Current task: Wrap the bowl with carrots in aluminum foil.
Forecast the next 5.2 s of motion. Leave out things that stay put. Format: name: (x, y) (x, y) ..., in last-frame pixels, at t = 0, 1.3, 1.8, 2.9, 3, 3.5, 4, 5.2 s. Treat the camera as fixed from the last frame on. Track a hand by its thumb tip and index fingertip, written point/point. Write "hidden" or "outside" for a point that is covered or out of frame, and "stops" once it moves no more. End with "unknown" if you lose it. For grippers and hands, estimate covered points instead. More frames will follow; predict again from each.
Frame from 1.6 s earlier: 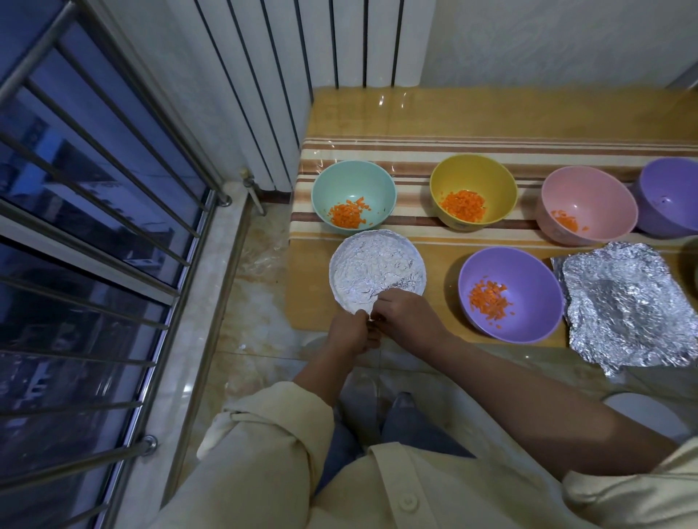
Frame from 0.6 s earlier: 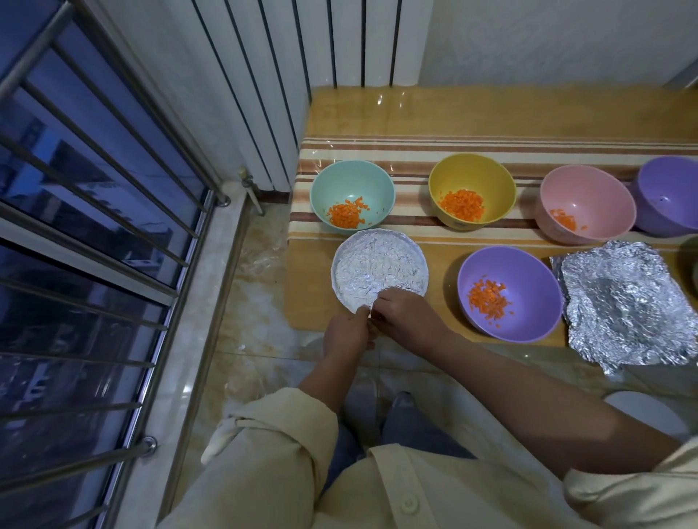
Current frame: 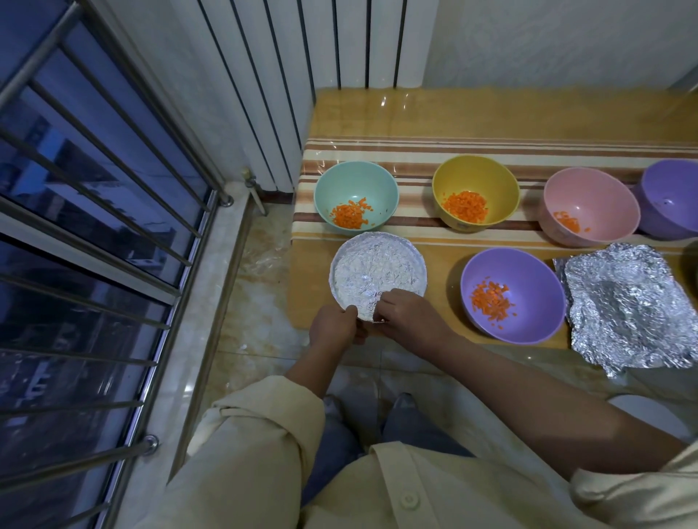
left hand: (350, 315)/(364, 328) (358, 303)/(366, 328) (358, 308)/(374, 329) (361, 319)/(377, 333) (358, 322)/(375, 333) (355, 323)/(368, 325) (357, 324)/(369, 326) (362, 309)/(371, 326)

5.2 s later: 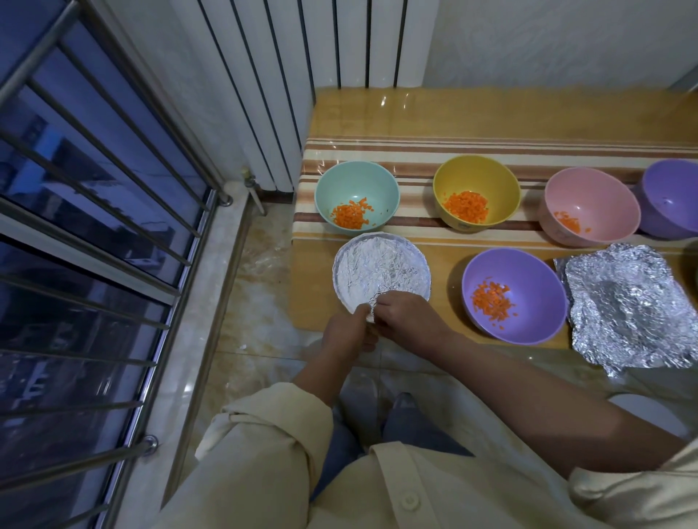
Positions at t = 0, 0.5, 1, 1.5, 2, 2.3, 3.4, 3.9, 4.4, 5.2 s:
foil-covered bowl: (382, 276) (379, 277) (377, 275) (383, 272) (381, 276) (382, 274) (369, 291) (368, 293) (372, 299) (352, 289)
left hand: (364, 310)/(372, 326) (359, 319)/(374, 330) (350, 307)/(362, 321) (369, 308)/(372, 331) (357, 308)/(363, 321) (366, 306)/(364, 322) (328, 274)/(328, 268) (328, 271)/(339, 269) (334, 268)/(344, 266) (307, 273)/(312, 269)
right hand: (377, 317)/(388, 323) (382, 327)/(385, 325) (381, 313)/(389, 322) (378, 325)/(379, 320) (376, 327)/(385, 319) (374, 318)/(383, 321) (412, 272)/(416, 259) (403, 261)/(390, 258) (387, 254)/(378, 253) (409, 259)/(405, 254)

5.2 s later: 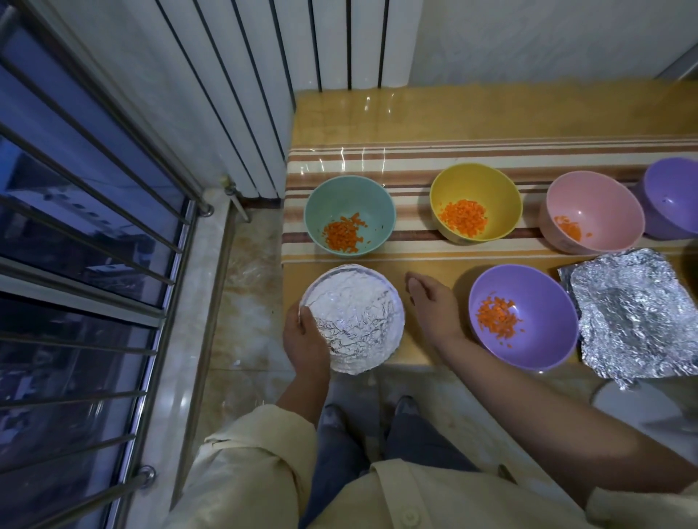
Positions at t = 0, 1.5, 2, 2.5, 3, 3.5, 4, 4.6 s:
foil-covered bowl: (351, 319) (358, 317) (362, 327) (400, 296) (460, 226) (444, 221) (416, 235) (350, 211)
mint green bowl with carrots: (349, 216) (349, 216) (349, 216) (349, 216) (348, 216) (361, 297) (361, 327) (361, 329)
left hand: (302, 305)/(306, 298) (309, 336)/(317, 346) (318, 340)/(328, 349) (331, 289)/(347, 299) (345, 237)/(343, 241) (323, 293)/(325, 294) (308, 301)/(307, 305) (337, 239)/(331, 229)
right hand: (411, 283)/(405, 276) (395, 355)/(392, 345) (395, 333)/(392, 331) (445, 290)/(425, 290) (506, 226)/(475, 232) (485, 229)/(459, 232) (453, 240)/(430, 246) (414, 232)/(404, 241)

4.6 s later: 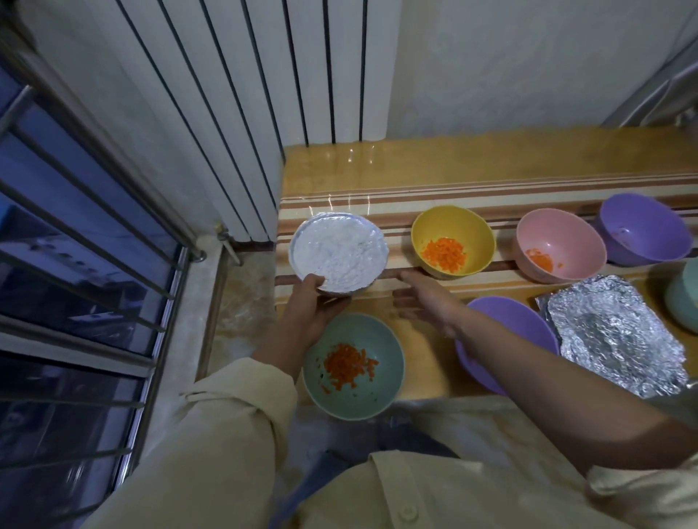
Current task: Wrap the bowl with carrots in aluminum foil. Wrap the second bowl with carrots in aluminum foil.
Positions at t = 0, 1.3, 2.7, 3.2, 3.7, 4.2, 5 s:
mint green bowl with carrots: (353, 366) (375, 354) (380, 353) (380, 353) hidden hidden hidden
aluminum foil sheet: (615, 334) (615, 334) (607, 340) (526, 316) (423, 335) (374, 346) (352, 354)
left hand: (327, 280)/(321, 271) (343, 361)/(343, 359) (464, 337)/(445, 328) (489, 303)/(487, 322) (368, 308)/(371, 322) (332, 339)/(330, 343) (295, 337)/(298, 366)
right hand: (398, 270)/(390, 278) (424, 323)/(419, 306) (614, 325)/(607, 292) (516, 359)/(494, 328) (461, 319)/(465, 315) (410, 324)/(418, 324) (405, 326)/(406, 346)

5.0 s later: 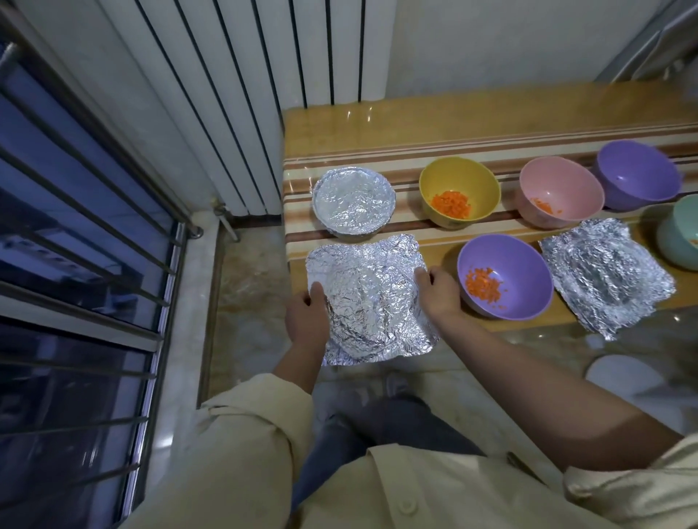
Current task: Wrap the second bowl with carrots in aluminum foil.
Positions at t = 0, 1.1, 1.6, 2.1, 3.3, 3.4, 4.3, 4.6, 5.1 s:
left hand: (315, 282)/(321, 308) (302, 292)/(311, 306) (349, 286)/(336, 266) (344, 283)/(332, 268) (320, 292)/(300, 289) (312, 291)/(298, 289) (345, 283)/(326, 272) (325, 282)/(322, 271) (314, 286)/(334, 297)
right hand: (420, 267)/(422, 286) (419, 268)/(422, 289) (412, 261)/(415, 245) (387, 273)/(391, 253) (413, 309)/(405, 306) (420, 299)/(414, 294) (375, 278)/(378, 253) (390, 263)/(386, 250) (399, 264)/(390, 281)

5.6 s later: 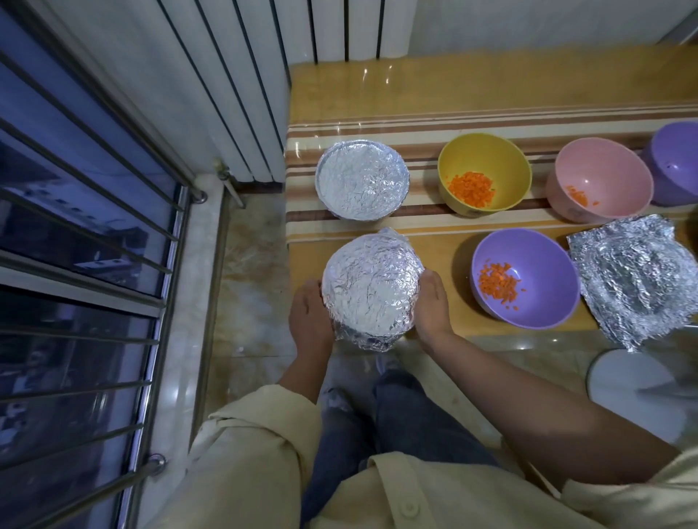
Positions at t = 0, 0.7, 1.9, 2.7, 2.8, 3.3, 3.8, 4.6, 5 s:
left hand: (309, 278)/(327, 286) (355, 285)/(332, 266) (316, 303)/(314, 309) (343, 328)/(344, 346) (344, 325)/(344, 344) (347, 325)/(346, 340) (344, 327)/(345, 336) (349, 319)/(349, 339) (350, 317)/(349, 341)
right hand: (423, 273)/(409, 278) (376, 276)/(380, 246) (363, 359)/(362, 341) (364, 351)/(373, 355) (364, 349)/(373, 354) (365, 347)/(370, 350) (357, 347)/(363, 345) (371, 345)/(375, 348) (367, 342)/(372, 345)

